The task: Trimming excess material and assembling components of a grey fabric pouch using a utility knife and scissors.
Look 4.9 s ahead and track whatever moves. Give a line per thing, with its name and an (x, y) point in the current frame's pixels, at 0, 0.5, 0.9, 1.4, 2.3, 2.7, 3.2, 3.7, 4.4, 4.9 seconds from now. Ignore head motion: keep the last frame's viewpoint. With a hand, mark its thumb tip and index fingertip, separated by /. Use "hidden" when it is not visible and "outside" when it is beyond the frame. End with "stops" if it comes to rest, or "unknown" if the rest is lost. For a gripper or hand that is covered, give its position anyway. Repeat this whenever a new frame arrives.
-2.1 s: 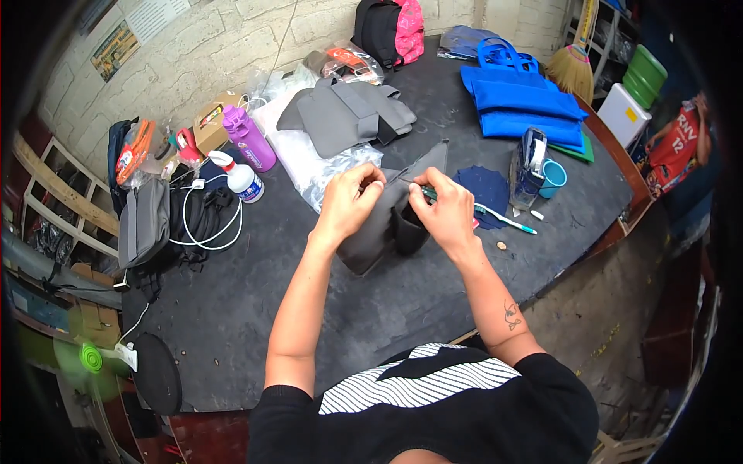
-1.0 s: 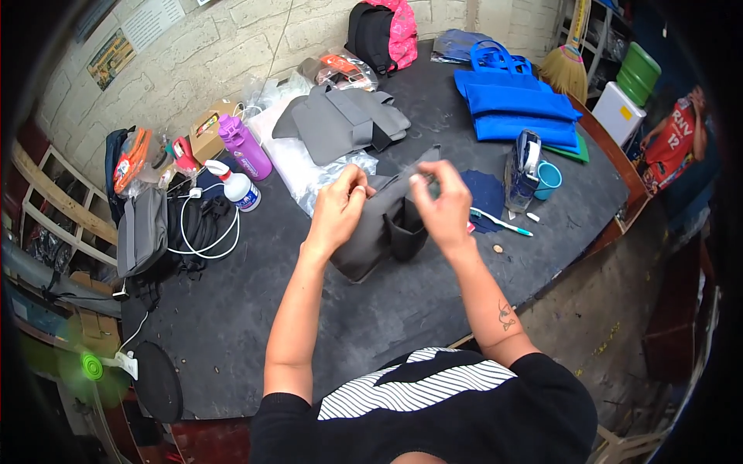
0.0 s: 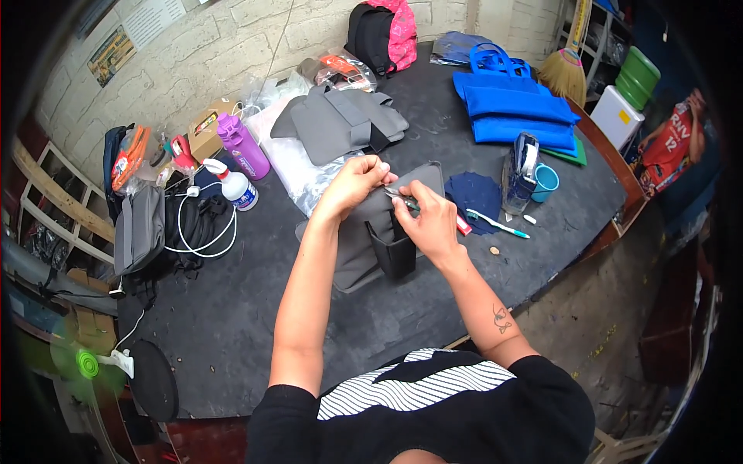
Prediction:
grey fabric pouch with straps: (377, 230) (384, 227) (375, 233) (372, 236) (393, 220) (385, 221) (376, 185) (366, 223) (358, 211) (376, 217)
green thread snips: (404, 198) (453, 187) (436, 192) (400, 200) (459, 176) (459, 175) (477, 168) (461, 221) (457, 186) (434, 221)
left hand: (387, 163)/(386, 178) (380, 166)/(380, 182) (372, 170)/(370, 182) (378, 170)/(375, 183) (375, 227)/(365, 216) (337, 193)/(325, 180) (348, 231)/(354, 226) (349, 262)/(345, 253) (302, 193)/(302, 180) (393, 223)/(393, 216)
right hand: (397, 200)/(407, 193) (437, 183)/(449, 172) (424, 188)/(436, 175) (394, 199)/(401, 194) (437, 182)/(442, 175) (438, 181)/(442, 174) (449, 172)/(455, 167) (446, 222)/(447, 221) (444, 188)/(435, 176) (421, 210)/(424, 209)

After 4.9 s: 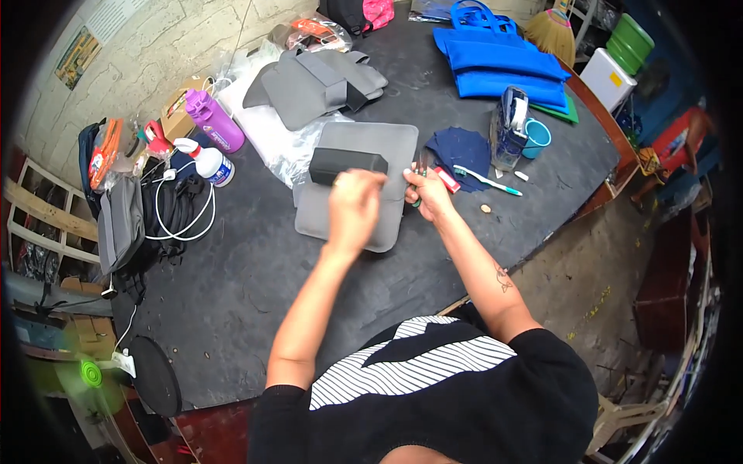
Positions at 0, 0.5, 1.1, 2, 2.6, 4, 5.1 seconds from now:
grey fabric pouch with straps: (358, 180) (358, 185) (354, 187) (348, 178) (372, 175) (374, 179) (349, 147)
green thread snips: (419, 180) (415, 192) (411, 205) (433, 191) (391, 114) (411, 110) (424, 108)
left hand: (374, 184)/(374, 177) (386, 209)/(386, 210) (383, 216)/(382, 215) (379, 201)/(377, 201) (335, 141)/(332, 145) (365, 128)/(362, 125) (401, 187)/(402, 187)
right hand: (405, 169)/(409, 168) (418, 186)/(423, 187) (401, 218)/(409, 206) (411, 195)/(419, 177) (380, 125)/(384, 103) (392, 113)/(403, 97) (401, 113)/(409, 112)

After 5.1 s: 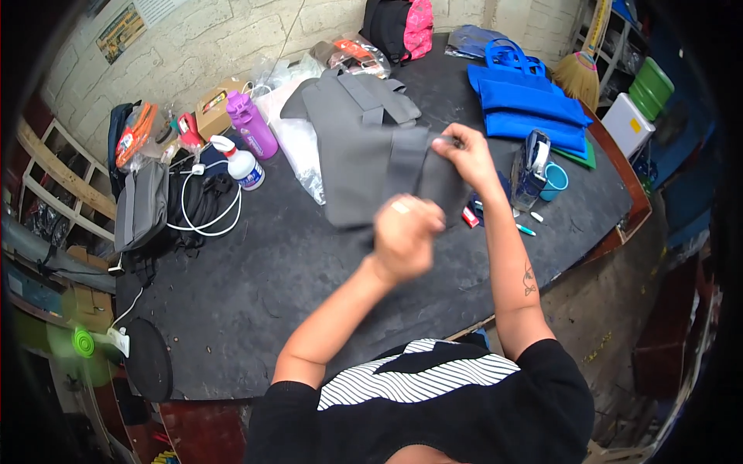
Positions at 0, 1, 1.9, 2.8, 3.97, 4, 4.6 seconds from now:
grey fabric pouch with straps: (383, 172) (401, 210) (396, 199) (377, 206) (380, 212) (377, 214) (380, 225)
green thread snips: (455, 143) (462, 221) (478, 221) (396, 183) (438, 177) (441, 177) (433, 198)
left hand: (429, 216)/(430, 216) (351, 243)/(353, 243) (359, 212)/(356, 188) (359, 156)/(355, 159) (394, 162)/(386, 166) (393, 159)/(385, 165) (402, 160)/(396, 172)
right hand: (433, 146)/(441, 145) (442, 227)/(449, 223) (463, 222)/(474, 210) (390, 186)/(402, 165) (412, 180)/(426, 153) (417, 181)/(427, 154) (428, 203)/(419, 200)

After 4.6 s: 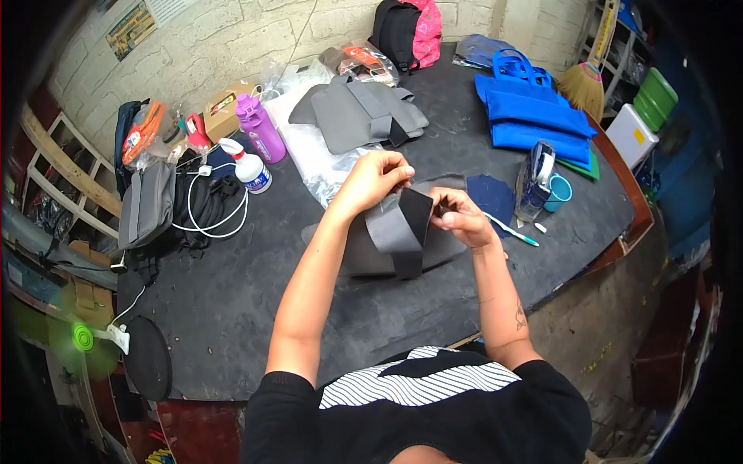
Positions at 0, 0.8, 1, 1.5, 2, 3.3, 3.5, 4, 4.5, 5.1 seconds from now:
grey fabric pouch with straps: (389, 232) (394, 239) (393, 240) (392, 239) (390, 236) (382, 239) (381, 239) (381, 243) stops
green thread snips: (442, 208) (432, 187) (435, 190) (455, 184) (416, 202) (443, 181) (430, 185) (446, 192) (444, 193) (433, 188)
left hand: (412, 169)/(406, 180) (416, 175)/(409, 182) (414, 175)/(408, 182) (409, 196)/(405, 198) (398, 185)/(394, 190) (411, 161)/(408, 166) (413, 161)/(409, 167) (423, 171)/(420, 169) (413, 158)/(406, 170) (414, 165)/(407, 168)
right hand: (438, 213)/(428, 209) (442, 191)/(448, 184) (442, 190)/(449, 182) (454, 188)/(462, 183) (421, 209)/(428, 202) (429, 181)/(449, 165) (426, 185)/(436, 180) (423, 193)/(441, 172) (424, 189)/(439, 174) (425, 190)/(437, 182)

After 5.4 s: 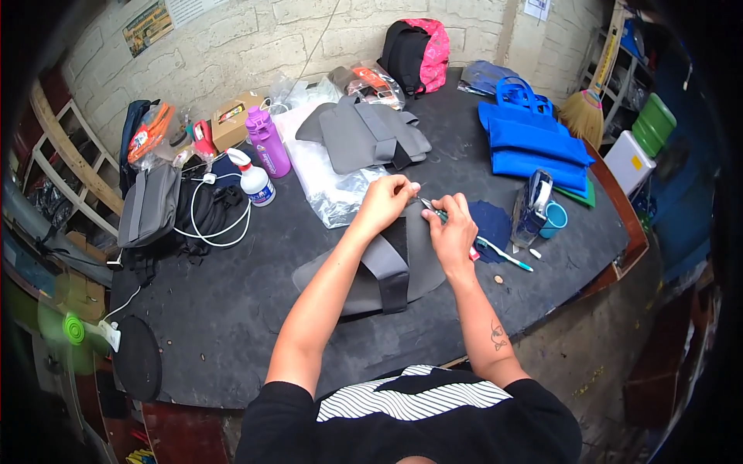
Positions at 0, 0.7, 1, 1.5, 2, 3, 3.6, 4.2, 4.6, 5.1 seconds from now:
grey fabric pouch with straps: (378, 263) (379, 266) (384, 253) (384, 253) (381, 245) (391, 269) (390, 260) (372, 232) (374, 230) (369, 244)
green thread snips: (434, 210) (440, 213) (457, 228) (530, 257) (404, 264) (407, 130) (452, 246) (423, 212) (413, 290) (422, 298)
left hand: (417, 190)/(409, 197) (416, 188)/(409, 195) (379, 153)/(384, 165) (478, 357)/(512, 335) (381, 290)/(374, 270) (384, 309)/(373, 294) (405, 277)/(390, 243) (390, 331)/(412, 317) (343, 243)/(336, 225) (325, 264)/(314, 246)
right hand: (427, 212)/(438, 208) (429, 214)/(441, 208) (435, 225)/(450, 212) (523, 252)/(529, 247) (393, 276)/(395, 265) (402, 133)/(403, 126) (433, 255)/(446, 247) (418, 220)/(425, 208) (403, 301)/(415, 280) (412, 314)/(416, 298)

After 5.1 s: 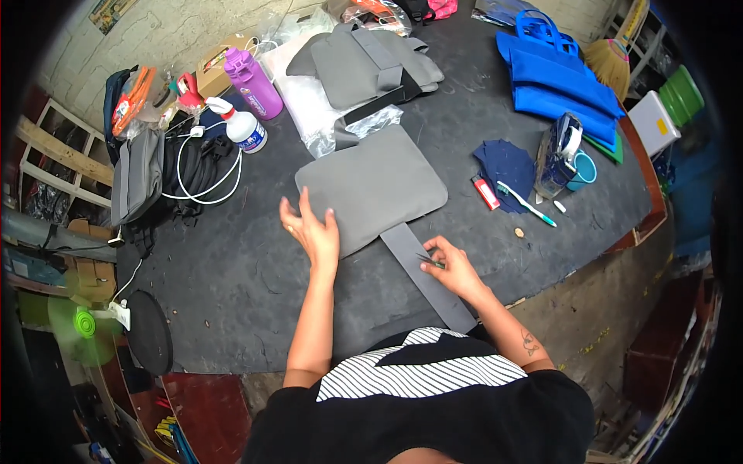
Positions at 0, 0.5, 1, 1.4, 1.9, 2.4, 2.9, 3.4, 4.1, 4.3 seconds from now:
grey fabric pouch with straps: (371, 189) (368, 169) (368, 179) (368, 178) (366, 182) (358, 184) (363, 183) stops
green thread snips: (433, 261) (440, 283) (503, 269) (451, 257) (449, 279) stops
red lighter: (485, 193) (485, 193) (485, 193) (485, 193) (477, 191) (451, 189) (403, 225) (398, 224) (407, 215) (404, 217)
left hand: (325, 211)/(311, 192) (385, 183)/(383, 158) (405, 254)/(434, 211) (397, 174)/(408, 170) (400, 169)/(398, 155) (379, 211)/(381, 201) (358, 172)/(386, 152) (359, 177)/(386, 156) (373, 188)/(395, 173) (372, 189)/(394, 176)
right hand: (422, 267)/(427, 248) (428, 285)/(435, 262) (456, 234)/(436, 230) (435, 236)/(444, 222) (471, 193)/(480, 180) (419, 196)/(425, 183) (388, 218)/(400, 207) (388, 219)/(400, 205) (395, 207)/(406, 195) (394, 210)/(404, 197)

